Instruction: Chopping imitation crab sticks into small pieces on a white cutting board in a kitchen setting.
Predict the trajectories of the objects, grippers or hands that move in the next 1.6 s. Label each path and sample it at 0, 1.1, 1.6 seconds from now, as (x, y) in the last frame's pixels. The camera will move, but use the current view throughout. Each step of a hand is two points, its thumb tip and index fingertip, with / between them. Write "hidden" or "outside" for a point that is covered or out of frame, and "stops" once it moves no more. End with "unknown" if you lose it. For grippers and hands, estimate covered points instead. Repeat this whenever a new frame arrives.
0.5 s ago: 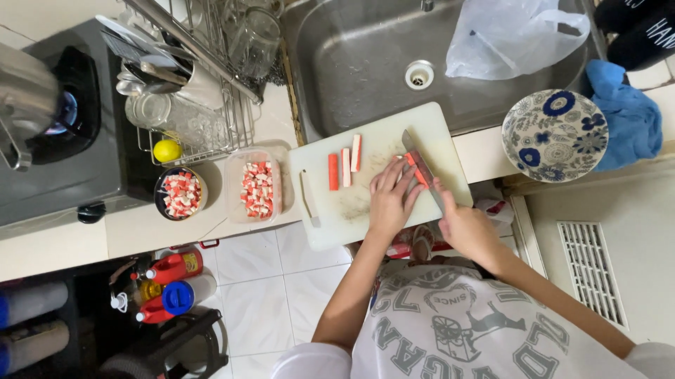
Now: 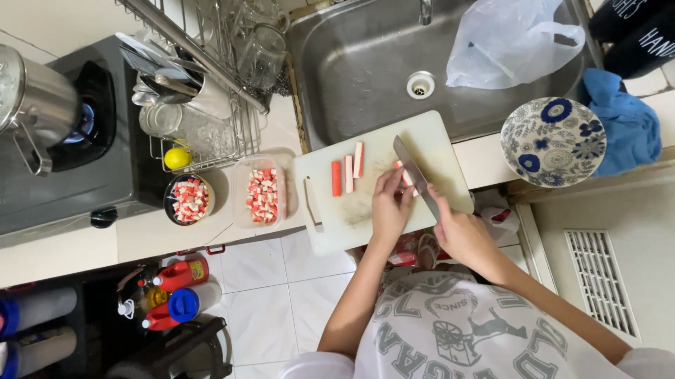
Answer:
red and white imitation crab stick: (358, 160) (359, 152) (396, 167)
left hand: (413, 190)/(401, 168) (370, 164)/(362, 145) (400, 182)/(392, 159)

